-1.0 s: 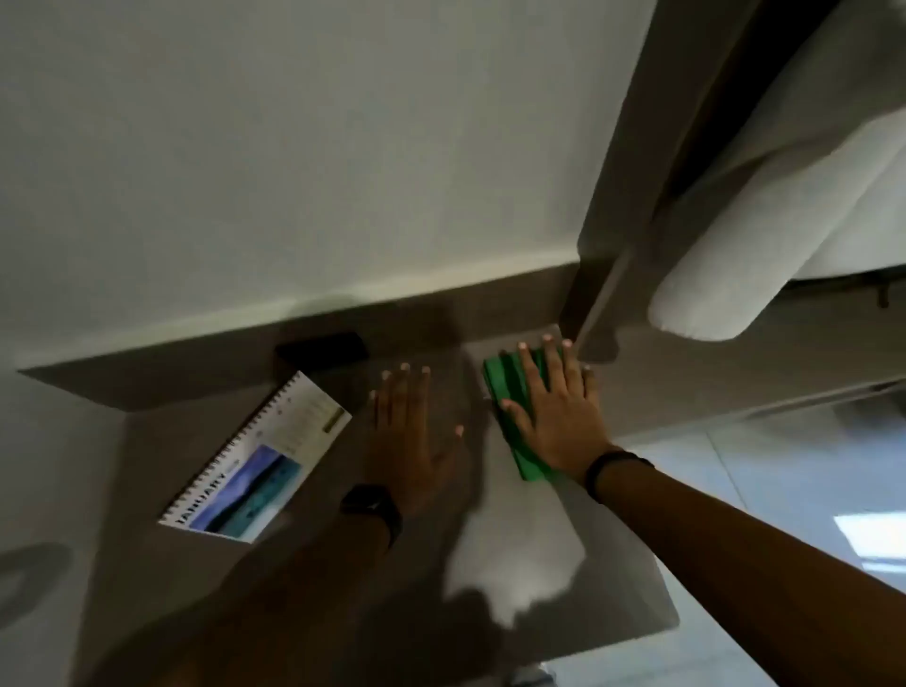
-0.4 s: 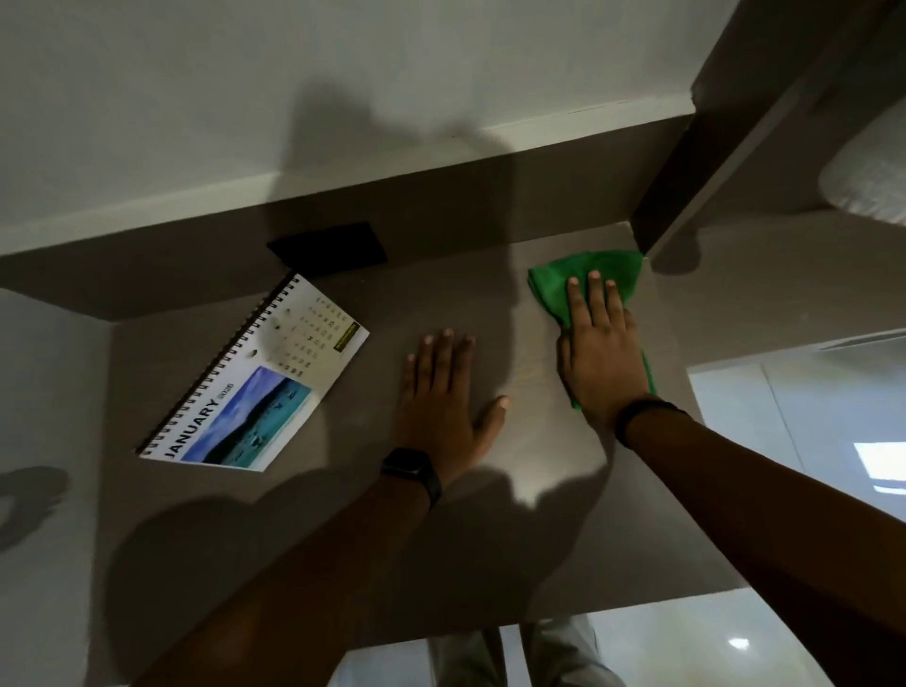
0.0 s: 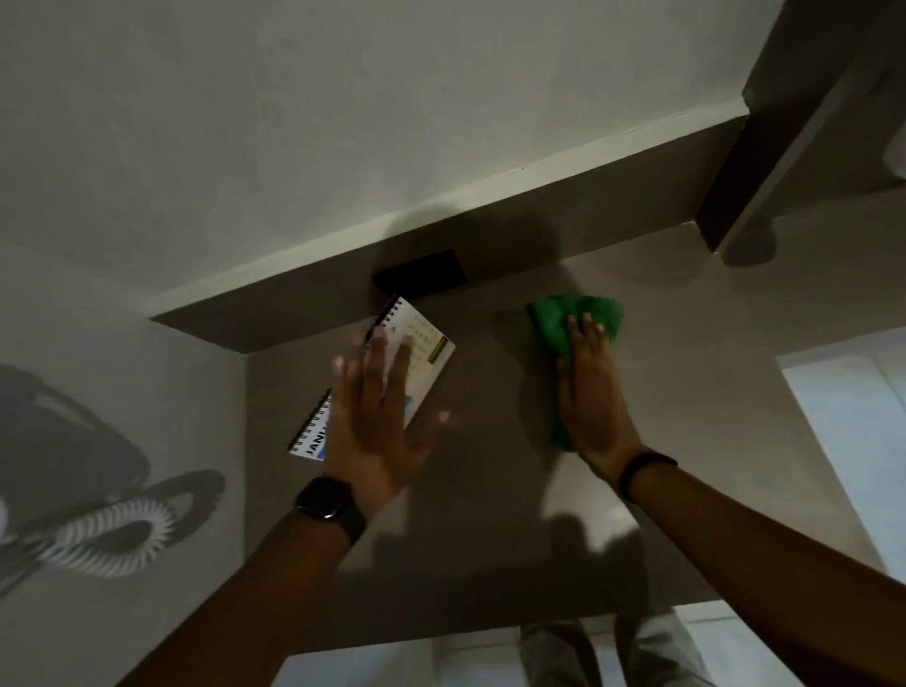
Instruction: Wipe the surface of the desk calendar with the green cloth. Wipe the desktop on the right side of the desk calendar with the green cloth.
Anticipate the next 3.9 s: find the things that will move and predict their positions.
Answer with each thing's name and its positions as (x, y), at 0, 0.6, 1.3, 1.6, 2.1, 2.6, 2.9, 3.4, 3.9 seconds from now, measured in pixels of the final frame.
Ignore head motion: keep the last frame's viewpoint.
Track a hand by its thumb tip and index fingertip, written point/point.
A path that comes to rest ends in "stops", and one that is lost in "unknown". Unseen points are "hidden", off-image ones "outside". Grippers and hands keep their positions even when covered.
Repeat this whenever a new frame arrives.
green cloth: (575, 354) (398, 379) (400, 366) (414, 368) (404, 385) (426, 370) (414, 365) (433, 404) (678, 302)
left hand: (442, 413)/(401, 340) (356, 399)/(342, 344) (357, 399)/(337, 346) (359, 400)/(337, 346) (359, 399)/(338, 345) (360, 401)/(335, 344) (356, 401)/(335, 345) (379, 399)/(332, 326) (585, 349)/(550, 296)
right hand: (565, 361)/(576, 321) (365, 392)/(392, 347) (365, 381)/(390, 338) (373, 372)/(402, 333) (366, 397)/(396, 355) (390, 363)/(424, 330) (370, 369)/(402, 330) (445, 373)/(442, 349) (653, 319)/(655, 274)

